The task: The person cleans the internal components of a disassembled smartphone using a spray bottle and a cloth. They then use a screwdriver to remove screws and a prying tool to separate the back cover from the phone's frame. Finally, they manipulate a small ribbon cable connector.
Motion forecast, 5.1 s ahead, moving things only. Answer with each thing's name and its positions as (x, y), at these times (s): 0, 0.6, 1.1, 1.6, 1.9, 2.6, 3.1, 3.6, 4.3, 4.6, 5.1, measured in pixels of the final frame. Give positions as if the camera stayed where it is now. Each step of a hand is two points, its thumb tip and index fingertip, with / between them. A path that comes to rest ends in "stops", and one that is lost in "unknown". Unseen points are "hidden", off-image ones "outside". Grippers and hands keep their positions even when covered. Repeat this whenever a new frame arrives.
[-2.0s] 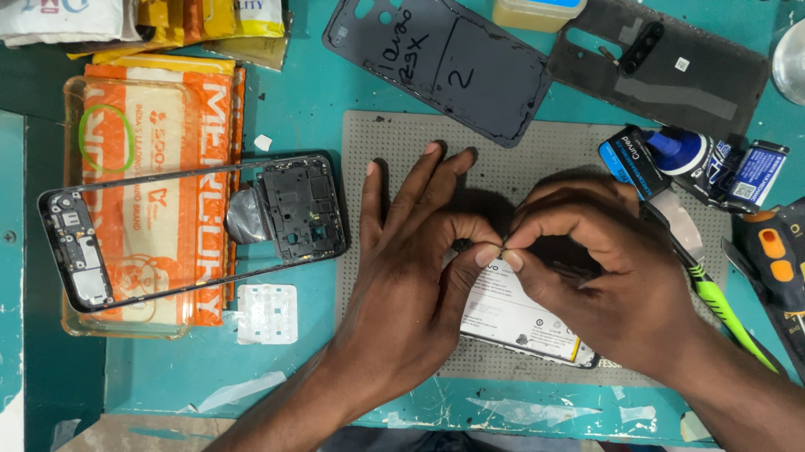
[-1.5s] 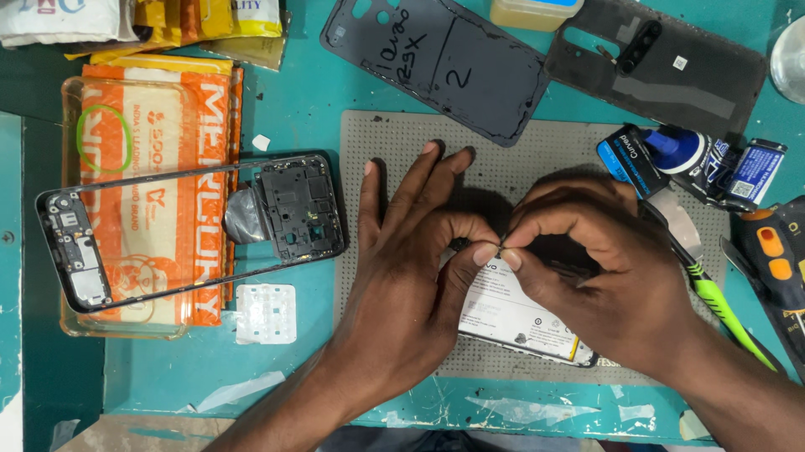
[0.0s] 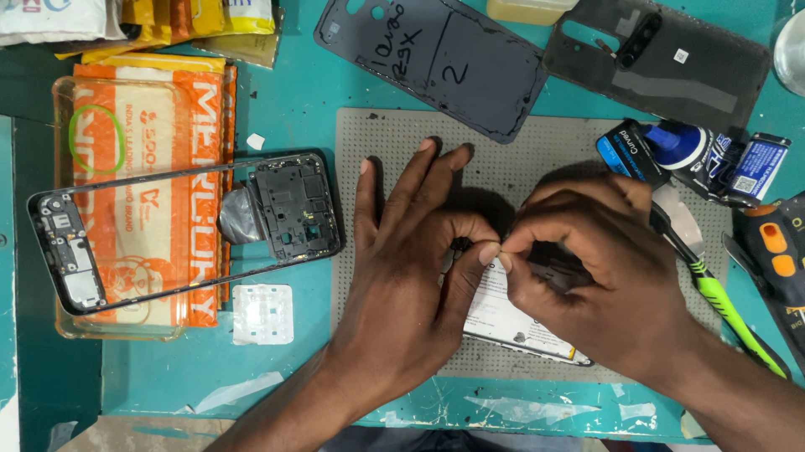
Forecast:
right hand: (507, 266)/(519, 247) (505, 262)/(521, 246) (503, 264)/(521, 246) (502, 263)/(522, 246) (502, 263)/(521, 246) (499, 264)/(521, 245) (501, 262)/(520, 245) (498, 263)/(520, 248) (500, 255)/(515, 239) (507, 254)/(515, 235) (512, 249)/(517, 228)

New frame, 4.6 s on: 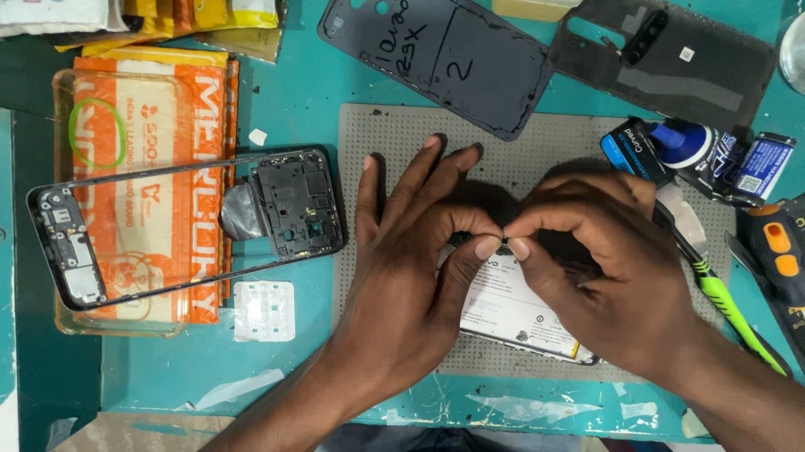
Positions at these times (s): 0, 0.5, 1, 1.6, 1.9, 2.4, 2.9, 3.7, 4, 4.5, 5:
opened smartphone with white battery: (508, 304) (509, 302) (510, 300) (497, 286) (518, 283) (515, 307) (499, 319) (503, 373) (483, 329) (496, 317) (516, 320)
left hand: (494, 247)/(485, 234) (487, 247)/(483, 240) (499, 262)/(498, 244) (488, 245)/(485, 233) (486, 232)/(482, 223) (483, 248)/(475, 238) (459, 267)/(456, 250) (478, 353)/(469, 343) unknown
right hand: (511, 251)/(519, 232) (515, 247)/(521, 225) (511, 246)/(520, 225) (496, 241)/(502, 220) (513, 222)/(514, 198) (505, 238)/(507, 220) (487, 268)/(497, 248) (476, 281)/(481, 261) (485, 279)/(479, 245) (487, 261)/(488, 249) (504, 253)/(500, 236)

